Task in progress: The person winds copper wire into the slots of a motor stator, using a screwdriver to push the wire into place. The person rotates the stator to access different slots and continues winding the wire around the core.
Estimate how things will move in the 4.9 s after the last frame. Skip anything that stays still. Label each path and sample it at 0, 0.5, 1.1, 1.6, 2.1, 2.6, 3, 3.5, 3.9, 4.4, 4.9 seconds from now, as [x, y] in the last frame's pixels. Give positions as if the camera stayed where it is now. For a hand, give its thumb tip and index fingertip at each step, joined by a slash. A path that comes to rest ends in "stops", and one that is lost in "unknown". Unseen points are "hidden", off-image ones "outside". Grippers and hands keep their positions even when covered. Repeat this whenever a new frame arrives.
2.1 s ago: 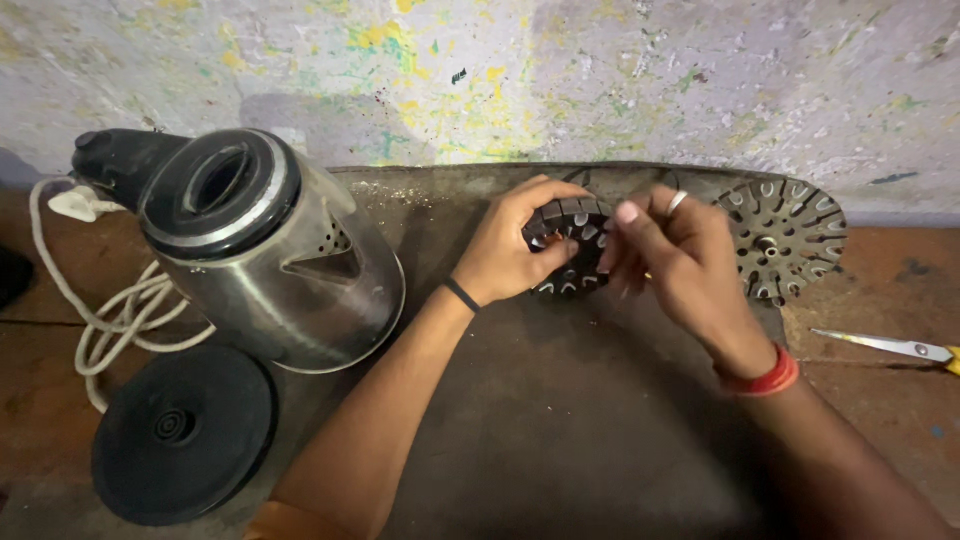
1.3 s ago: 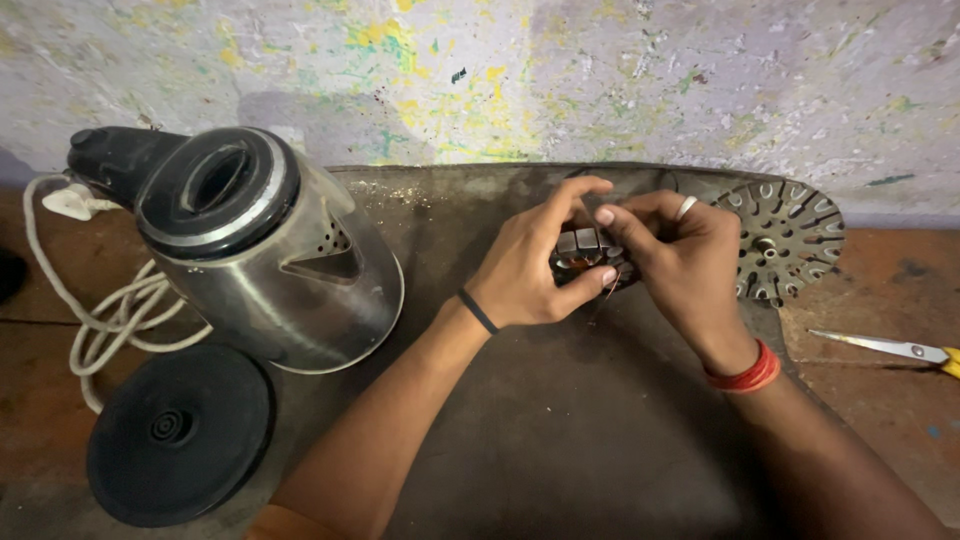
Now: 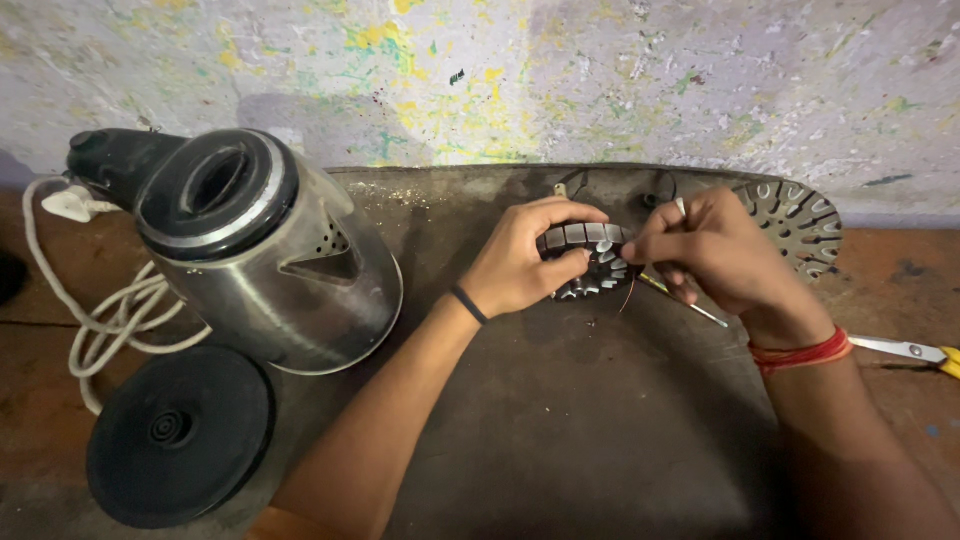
black slotted motor stator: [582, 258] [578, 255] [580, 252] [583, 249] [569, 240] [567, 243] [570, 244] stops
thin copper wire: [630, 287] [610, 319] [606, 349] [597, 349] [558, 324] [554, 325] [550, 323] [527, 315] [540, 316] [533, 319] [544, 336]
left hand: [584, 259]/[599, 225] [581, 254]/[591, 227] [570, 244]/[578, 229] [565, 238]/[586, 202] [561, 223]/[564, 184] [565, 233]/[566, 192] [567, 233]/[568, 192] [559, 222]/[567, 194] [569, 232]/[568, 194] [569, 230]/[567, 192] [577, 244]/[570, 195]
right hand: [633, 252]/[644, 261] [622, 283]/[620, 291] [605, 308]/[613, 324] [591, 332]/[601, 340] [556, 319]/[562, 321] [545, 339]/[560, 345] [530, 360]/[549, 363] [531, 291]/[550, 320] [530, 340]/[542, 344] [521, 361]/[549, 377] [537, 350]/[553, 357]

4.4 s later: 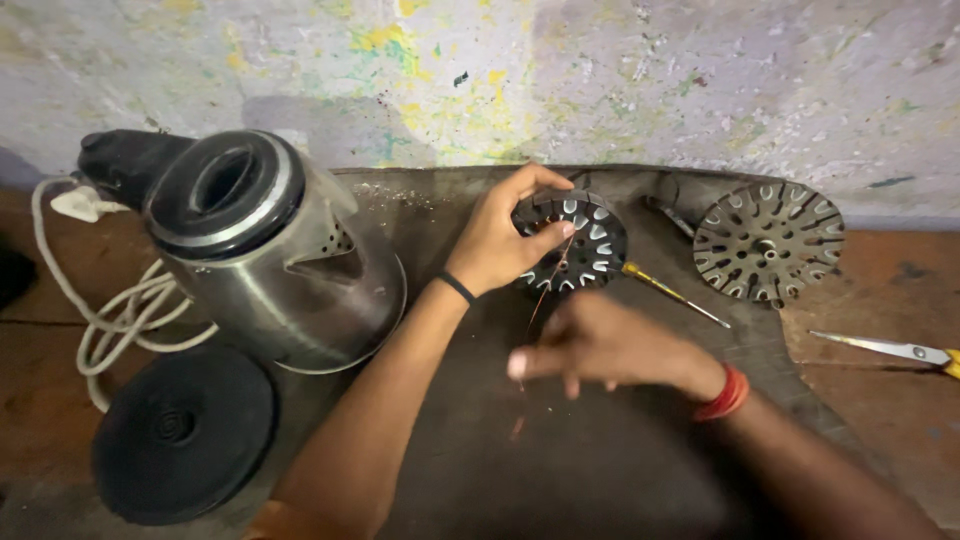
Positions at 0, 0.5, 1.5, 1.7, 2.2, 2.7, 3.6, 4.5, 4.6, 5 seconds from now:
black slotted motor stator: [569, 241] [575, 243] [589, 256] [590, 256] [594, 256] [591, 253] [568, 238] [572, 245] stops
thin copper wire: [533, 318] [544, 335] [602, 295] [604, 293] [610, 274] [598, 272] [583, 316] [594, 309] [600, 315] [608, 328]
left hand: [569, 229]/[567, 192] [577, 244]/[570, 195] [595, 246]/[602, 190] [594, 245]/[607, 202] [597, 250]/[607, 215] [591, 248]/[593, 217] [550, 216]/[563, 193] [560, 220]/[576, 220] stops
right hand: [520, 359]/[548, 376] [537, 348]/[553, 356] [621, 198]/[622, 222] [628, 200]/[629, 226] [622, 200]/[628, 218] [623, 201]/[626, 211] [580, 275]/[597, 307] [587, 256]/[601, 288] [591, 262]/[606, 292] [584, 299]/[601, 324]

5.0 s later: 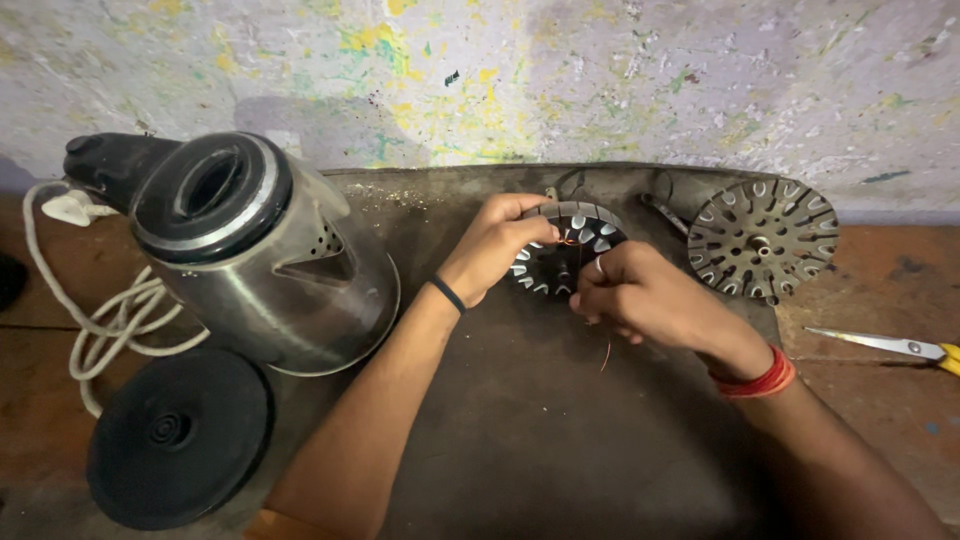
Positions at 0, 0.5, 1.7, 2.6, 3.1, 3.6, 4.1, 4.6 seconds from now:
black slotted motor stator: [567, 247] [569, 249] [554, 233] [560, 240] stops
thin copper wire: [603, 330] [595, 328] [526, 347] [587, 241] [574, 248] [557, 262] [542, 274] [560, 256]
left hand: [552, 228]/[569, 221] [558, 234]/[573, 207] [549, 214]/[544, 189] [557, 223]/[546, 199] [561, 224]/[552, 196] [555, 218]/[538, 199] [555, 222]/[539, 198] [562, 223]/[548, 206]
right hand: [579, 301]/[596, 326] [576, 310]/[594, 326] [536, 322]/[534, 313] [662, 239]/[642, 250] [636, 253]/[616, 266] [559, 290]/[560, 300] [528, 315]/[529, 320] [550, 262]/[586, 271]

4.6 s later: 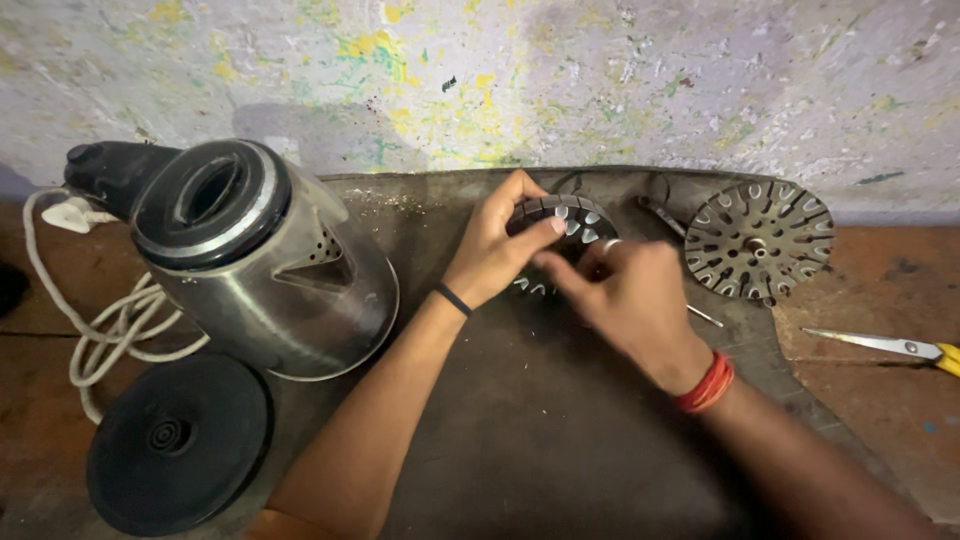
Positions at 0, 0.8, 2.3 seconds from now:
black slotted motor stator: [561, 241] [570, 257] [575, 257]
thin copper wire: [558, 258] [575, 245] [588, 291]
left hand: [560, 225]/[546, 208] [571, 257]/[568, 222] [566, 244]/[581, 219]
right hand: [548, 264]/[584, 273] [587, 221]/[595, 213] [636, 194]/[642, 241]

